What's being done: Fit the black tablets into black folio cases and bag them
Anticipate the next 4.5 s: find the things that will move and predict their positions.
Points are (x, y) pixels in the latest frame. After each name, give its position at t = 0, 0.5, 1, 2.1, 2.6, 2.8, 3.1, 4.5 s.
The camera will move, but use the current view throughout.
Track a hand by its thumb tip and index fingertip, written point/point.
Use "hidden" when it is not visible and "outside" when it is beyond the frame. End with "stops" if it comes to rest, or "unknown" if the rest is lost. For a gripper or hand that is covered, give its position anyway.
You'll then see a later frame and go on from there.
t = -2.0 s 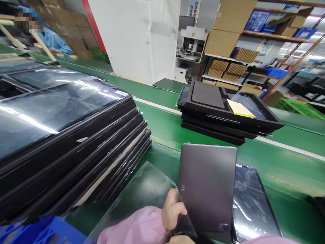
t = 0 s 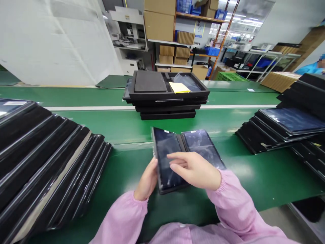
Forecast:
black tablet with grey back: (169, 160) (169, 163) (169, 165) (185, 161) (201, 165) (226, 183) hidden (301, 113)
black tablet: (203, 149) (202, 154) (204, 159) (192, 162) (200, 164) (226, 181) hidden (310, 107)
right hand: (175, 159)/(168, 152) (215, 150)/(215, 147) (207, 159)/(206, 160) (205, 161)/(206, 158) (210, 168)/(209, 167) (242, 186)/(235, 186) unknown

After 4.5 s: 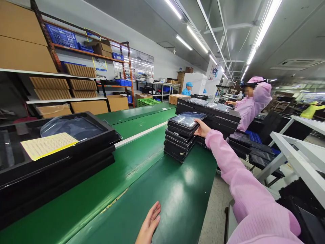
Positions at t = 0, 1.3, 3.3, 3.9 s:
black tablet: (187, 119) (142, 236) (185, 121) (185, 120)
left hand: (158, 214)/(159, 205) outside/(104, 242) (110, 202)/(124, 197) (109, 203)/(122, 199)
right hand: (192, 120)/(190, 122) (160, 160)/(158, 176) (190, 120)/(191, 121) (177, 134)/(178, 124)

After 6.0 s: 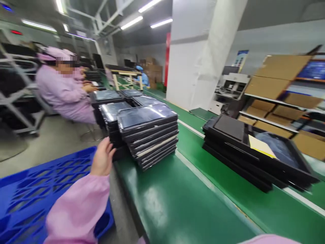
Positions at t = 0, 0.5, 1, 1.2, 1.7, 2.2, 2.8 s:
stack of tablets with foam separators: (148, 124) (149, 124) (149, 124) (148, 127) (147, 130) (164, 144) (189, 204)
black tablet: (147, 116) (149, 115) (148, 116) (148, 119) (148, 119) (166, 130) (190, 191)
clear protective film: (147, 116) (149, 115) (148, 116) (148, 119) (148, 119) (166, 130) (190, 191)
left hand: (113, 137)/(116, 136) (123, 117)/(132, 122) (127, 120)/(132, 123) (123, 121)/(128, 123) (121, 127)/(126, 131) (125, 135)/(127, 141) (160, 194)/(168, 204)

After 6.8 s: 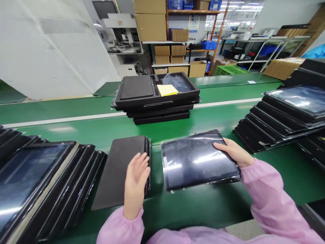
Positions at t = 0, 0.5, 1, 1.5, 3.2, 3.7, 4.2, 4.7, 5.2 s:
black tablet: (216, 157) (216, 157) (216, 157) (216, 157) (216, 157) (212, 157) (208, 158) (204, 158) (204, 158)
black tablet: (199, 160) (181, 159) (128, 170) (123, 170) (169, 165) stops
black foam sheet: (121, 171) (121, 171) (118, 178) (123, 175) (169, 168) hidden hidden hidden hidden
clear protective film: (199, 160) (181, 159) (128, 170) (123, 170) (169, 165) stops
clear protective film: (216, 157) (216, 157) (216, 157) (216, 157) (216, 157) (212, 157) (208, 158) (204, 158) (204, 158)
left hand: (152, 168)/(145, 156) (147, 188)/(146, 175) (106, 185)/(100, 181) (109, 175)/(110, 174) (157, 179)/(152, 168) (157, 181)/(151, 172) (157, 181)/(153, 170) (160, 202)/(162, 184) (155, 194)/(157, 195)
right hand: (208, 146)/(207, 144) (191, 163)/(192, 158) (137, 175)/(139, 176) (142, 185)/(152, 189) (179, 176)/(182, 167) unknown

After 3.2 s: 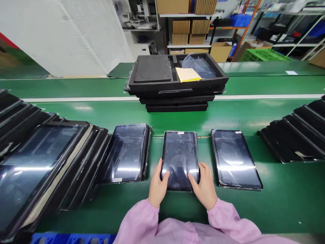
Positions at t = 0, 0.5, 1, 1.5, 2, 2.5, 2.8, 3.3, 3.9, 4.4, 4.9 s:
black tablet: (235, 159) (231, 159) (226, 159) (221, 159) stops
clear protective film: (180, 160) (180, 163) (181, 162) (181, 161) (181, 161) (181, 161) (181, 161) (181, 161) (173, 154) (180, 160) (179, 159)
clear protective film: (235, 159) (231, 159) (226, 159) (221, 159) stops
left hand: (166, 170)/(161, 158) (166, 173)/(161, 162) (167, 172)/(163, 160) (168, 193)/(172, 177) (164, 187)/(166, 187) (164, 190)/(167, 188) (164, 188)/(168, 185) (164, 187)/(168, 188) (154, 180)/(156, 184) (164, 182)/(159, 168) (163, 184)/(163, 170)

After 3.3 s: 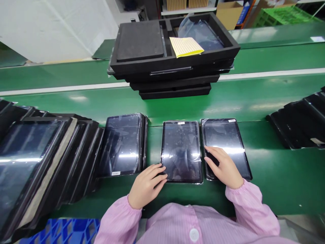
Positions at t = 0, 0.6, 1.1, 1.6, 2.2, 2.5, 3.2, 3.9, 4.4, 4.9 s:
clear protective film: (181, 151) (172, 145) (180, 151) (178, 152) (179, 151) (173, 183) (181, 151) stops
clear protective film: (225, 149) (225, 149) (225, 149) (225, 149) (225, 149) (225, 149) (225, 149) (221, 150) (221, 149) (221, 141)
left hand: (164, 178)/(168, 179) (153, 172)/(156, 174) (164, 172)/(159, 158) (164, 173)/(163, 160) (164, 173)/(163, 160) (165, 174)/(164, 160) (165, 171)/(161, 157) (213, 181)/(211, 154) (205, 174)/(206, 176) (206, 157)/(205, 161)
right hand: (205, 156)/(200, 148) (204, 154)/(200, 147) (192, 162)/(184, 151) (185, 167)/(176, 168) (192, 149)/(187, 148) (189, 201)/(187, 215) (214, 142)/(217, 133) (229, 133)/(230, 125) (253, 143)/(247, 139) (260, 150)/(252, 148)

